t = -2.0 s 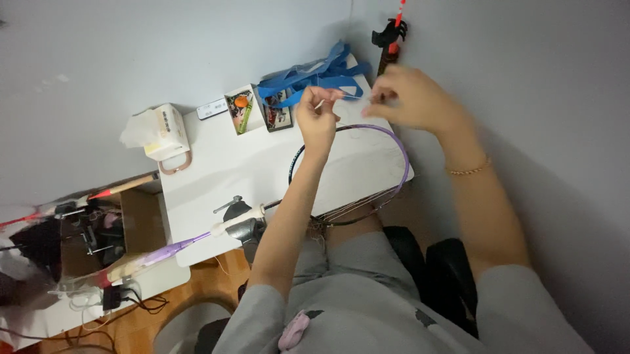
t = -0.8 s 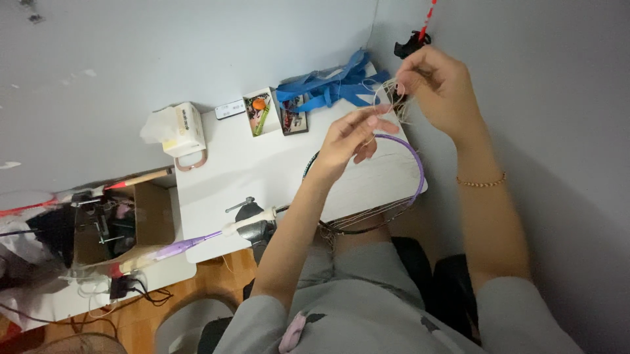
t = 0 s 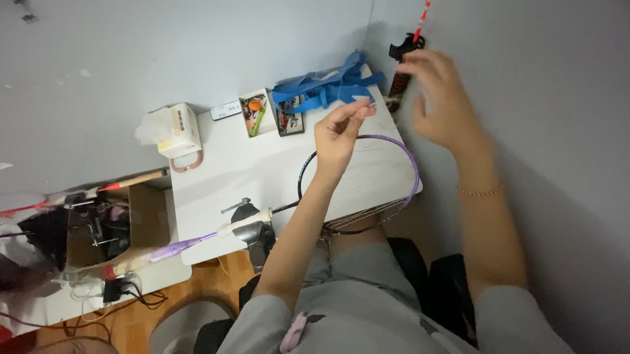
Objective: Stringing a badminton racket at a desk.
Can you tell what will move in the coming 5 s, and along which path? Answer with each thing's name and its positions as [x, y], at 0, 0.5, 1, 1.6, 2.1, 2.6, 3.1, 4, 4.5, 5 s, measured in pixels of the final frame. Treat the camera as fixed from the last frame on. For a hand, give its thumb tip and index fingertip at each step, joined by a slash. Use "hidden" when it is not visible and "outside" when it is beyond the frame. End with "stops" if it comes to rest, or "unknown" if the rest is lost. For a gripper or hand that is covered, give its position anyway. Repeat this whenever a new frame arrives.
thin white racket string: [379, 103] [382, 122] [381, 126] [380, 135] [384, 141] [390, 149] [379, 118] [389, 96] [378, 102] [355, 66]
left hand: [364, 111]/[366, 105] [376, 132]/[369, 108] [375, 136]/[369, 115] [382, 143]/[368, 106] [384, 156]/[371, 109] [382, 164]/[379, 109] [364, 147]/[358, 112] [372, 118]/[377, 103] [362, 124]/[367, 116] [333, 85]/[338, 73]
right hand: [413, 91]/[404, 70] [384, 128]/[390, 119] [390, 137]/[395, 131] [388, 142]/[402, 134] [389, 151]/[397, 139] [400, 137]/[399, 140] [402, 74]/[401, 83] [421, 54]/[411, 64] [393, 101]/[392, 105] [398, 41]/[403, 36]

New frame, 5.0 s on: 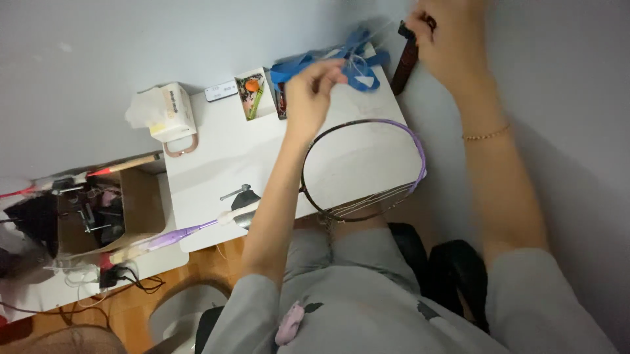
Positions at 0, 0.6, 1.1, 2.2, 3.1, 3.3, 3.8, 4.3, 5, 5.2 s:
thin white racket string: [364, 51] [319, 190] [308, 190] [322, 224] [374, 203] [374, 201] [377, 200] [376, 201] [346, 258] [338, 227]
left hand: [340, 71]/[345, 58] [298, 194]/[296, 196] [315, 196]/[306, 177] [305, 217]/[312, 217] [305, 223]/[310, 230] [306, 225]/[310, 228] [306, 227]/[308, 229] [312, 232]/[314, 233] [312, 211]/[332, 201] [311, 209]/[327, 207]
right hand: [412, 25]/[416, 19] [332, 185]/[333, 182] [303, 181]/[308, 176] [339, 254]/[333, 249] [436, 132]/[429, 137] [443, 123]/[438, 128] [474, 83]/[467, 93] [442, 60]/[459, 27] [408, 338]/outside [354, 284]/[353, 287]

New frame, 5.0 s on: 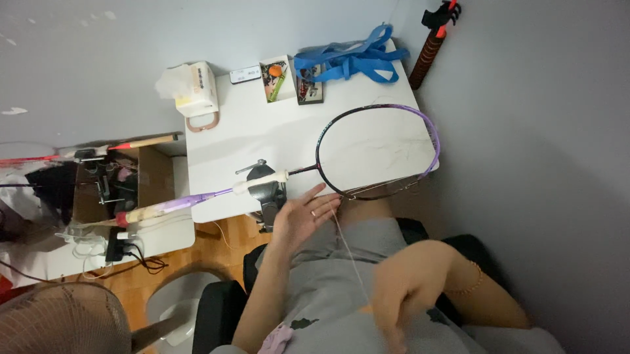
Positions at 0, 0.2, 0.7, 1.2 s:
thin white racket string: [346, 241] [340, 213] [340, 222] [316, 205]
left hand: [314, 198]/[334, 191] [314, 194]/[330, 192] [349, 286]/[361, 279] [304, 222]/[314, 238]
right hand: [406, 316]/[398, 333] [352, 269]/[352, 273] [333, 184]/[321, 188] [327, 215]/[322, 210]

